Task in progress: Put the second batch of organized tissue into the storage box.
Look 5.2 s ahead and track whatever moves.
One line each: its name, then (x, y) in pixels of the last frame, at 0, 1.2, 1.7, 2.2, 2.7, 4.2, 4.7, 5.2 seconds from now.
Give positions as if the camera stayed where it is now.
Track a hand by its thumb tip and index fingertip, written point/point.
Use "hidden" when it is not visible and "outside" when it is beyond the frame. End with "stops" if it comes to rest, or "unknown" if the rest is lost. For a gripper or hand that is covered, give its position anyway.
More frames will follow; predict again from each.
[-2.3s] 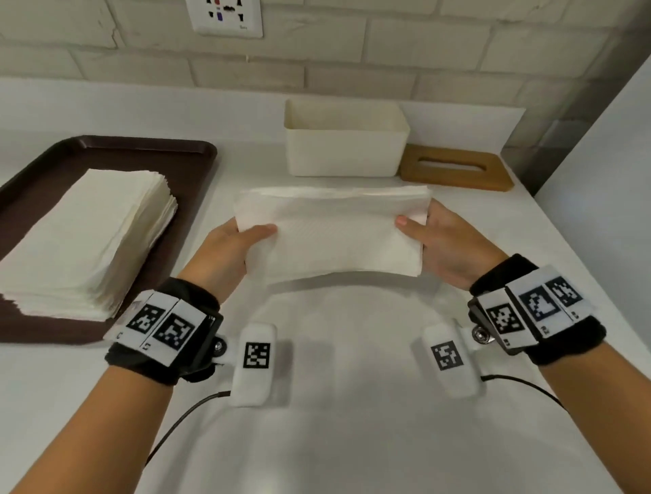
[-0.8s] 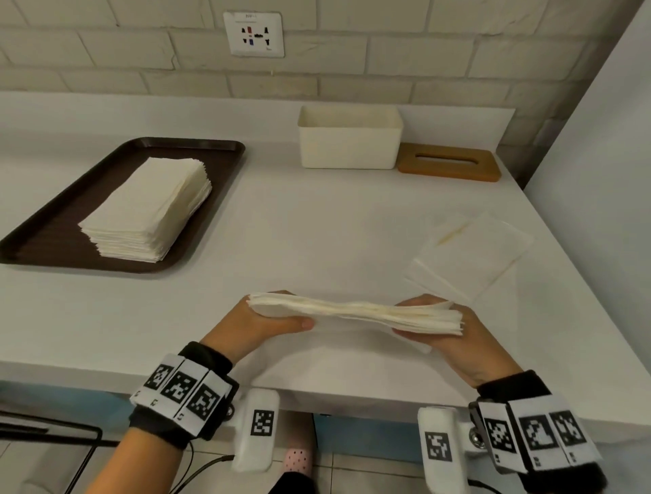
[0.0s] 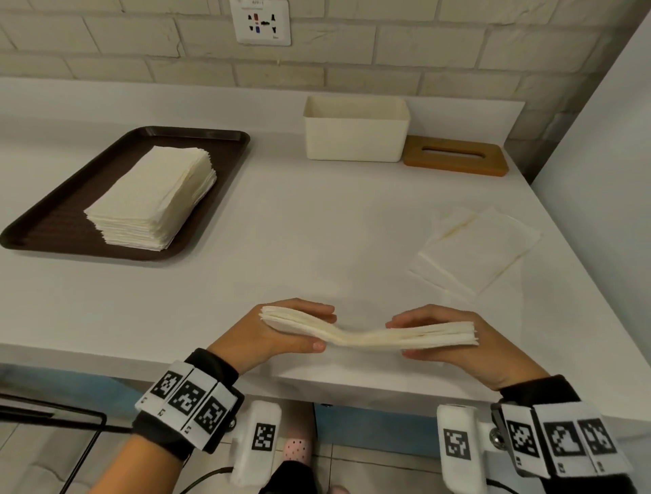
stack of white tissues: (366, 336) (365, 324) (360, 325) (348, 259) (359, 257) (355, 114) hidden hidden
left hand: (324, 346)/(334, 310) (315, 336)/(321, 307) (311, 340)/(318, 311) (340, 307)/(346, 281) (359, 316)/(349, 282) (328, 109)/(321, 108) unknown
right hand: (404, 355)/(392, 323) (405, 345)/(405, 316) (397, 340)/(400, 316) (364, 250)/(363, 215) (368, 271)/(363, 239) (391, 100)/(401, 98) unknown

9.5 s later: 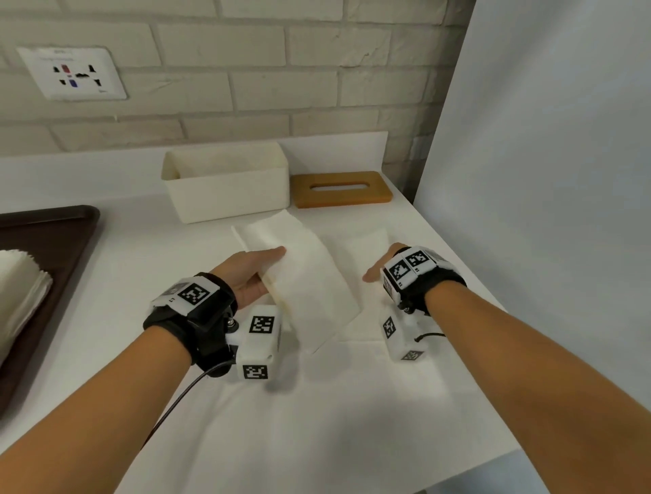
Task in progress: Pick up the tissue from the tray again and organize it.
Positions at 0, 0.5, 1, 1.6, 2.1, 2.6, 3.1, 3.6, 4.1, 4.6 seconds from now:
thin bunch of white tissue sheets: (303, 280) (291, 267) (294, 257) (291, 255) (221, 279) (225, 283) (268, 264) (264, 267) (163, 276) (224, 265)
left hand: (283, 253)/(291, 254) (274, 239)/(279, 235) (277, 213)/(298, 215) (276, 216)/(285, 221) (198, 234)/(206, 238) (197, 238)/(212, 240) (236, 194)/(262, 203) (255, 236)/(257, 226) (110, 221)/(143, 229) (181, 218)/(208, 220)
right hand: (370, 274)/(386, 266) (360, 202)/(361, 213) (297, 217)/(297, 219) (288, 224)/(290, 229) (333, 271)/(356, 257) (337, 253)/(344, 246) (286, 196)/(291, 189) (260, 211)/(269, 202) (292, 304)/(312, 274) (257, 219)/(246, 205)

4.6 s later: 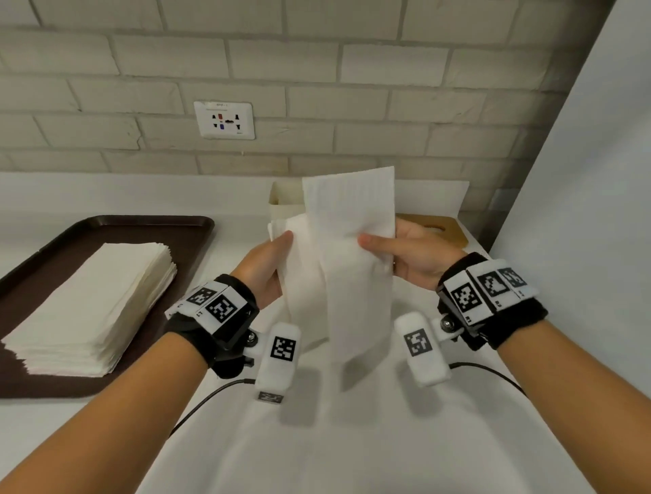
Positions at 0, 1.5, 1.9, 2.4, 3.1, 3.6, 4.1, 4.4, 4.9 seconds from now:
thin bunch of white tissue sheets: (320, 280) (346, 414) (346, 459) (336, 453) (337, 470) (335, 483) (350, 420) (353, 379) (354, 395)
left hand: (293, 236)/(311, 240) (284, 435)/(280, 403) (294, 475)/(295, 426) (280, 486)/(281, 428) outside/(281, 441) outside/(280, 449) (323, 472)/(326, 437) (346, 449)/(349, 414) (348, 455)/(346, 412)
right hand: (358, 245)/(348, 233) (418, 403)/(414, 388) (402, 461)/(402, 423) (398, 464)/(401, 433) (395, 466)/(395, 442) (390, 492)/(386, 459) (369, 413)/(383, 382) (353, 425)/(345, 379) (345, 432)/(345, 403)

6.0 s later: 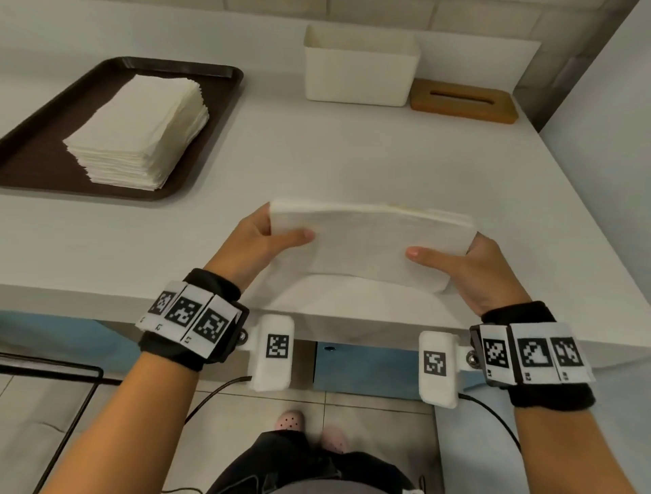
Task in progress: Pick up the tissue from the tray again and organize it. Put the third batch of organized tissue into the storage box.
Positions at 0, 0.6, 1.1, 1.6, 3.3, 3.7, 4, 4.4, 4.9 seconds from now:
thin bunch of white tissue sheets: (368, 242) (369, 238) (373, 237) outside hidden hidden hidden hidden hidden
thick stack of white tissues: (136, 124) (136, 124) (136, 124) (136, 124) (136, 124) (136, 124) (130, 108) (144, 97) outside
left hand: (311, 230)/(310, 208) (323, 246)/(325, 218) (332, 241)/(335, 217) outside outside (135, 72)/(113, 81) (147, 105)/(126, 126) (157, 109)/(150, 119) (246, 57)/(268, 22)
right hand: (406, 251)/(415, 226) (411, 260)/(412, 228) (398, 249)/(403, 222) outside (354, 1)/outside (189, 78)/(196, 86) (163, 125)/(183, 132) (167, 113)/(205, 120) (283, 69)/(272, 16)

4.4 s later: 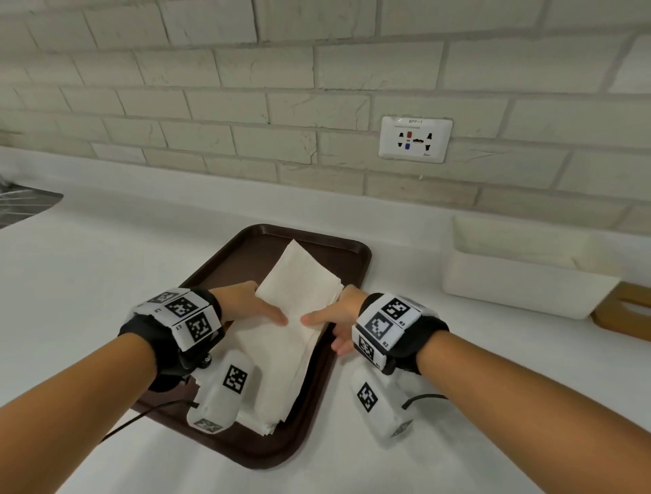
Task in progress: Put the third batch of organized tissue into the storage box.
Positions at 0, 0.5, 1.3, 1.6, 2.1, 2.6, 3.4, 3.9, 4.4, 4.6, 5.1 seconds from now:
thick stack of white tissues: (283, 331) (492, 315) outside outside outside outside outside outside outside outside outside
left hand: (291, 333)/(276, 316) (422, 321)/(456, 283) (619, 441)/(594, 399) (634, 384)/(577, 354) (623, 442)/(546, 356) (621, 438)/(540, 344) outside outside outside/(633, 330) (603, 383)/(588, 364) outside
right hand: (296, 322)/(329, 315) (467, 334)/(458, 271) outside outside outside outside outside outside outside outside outside

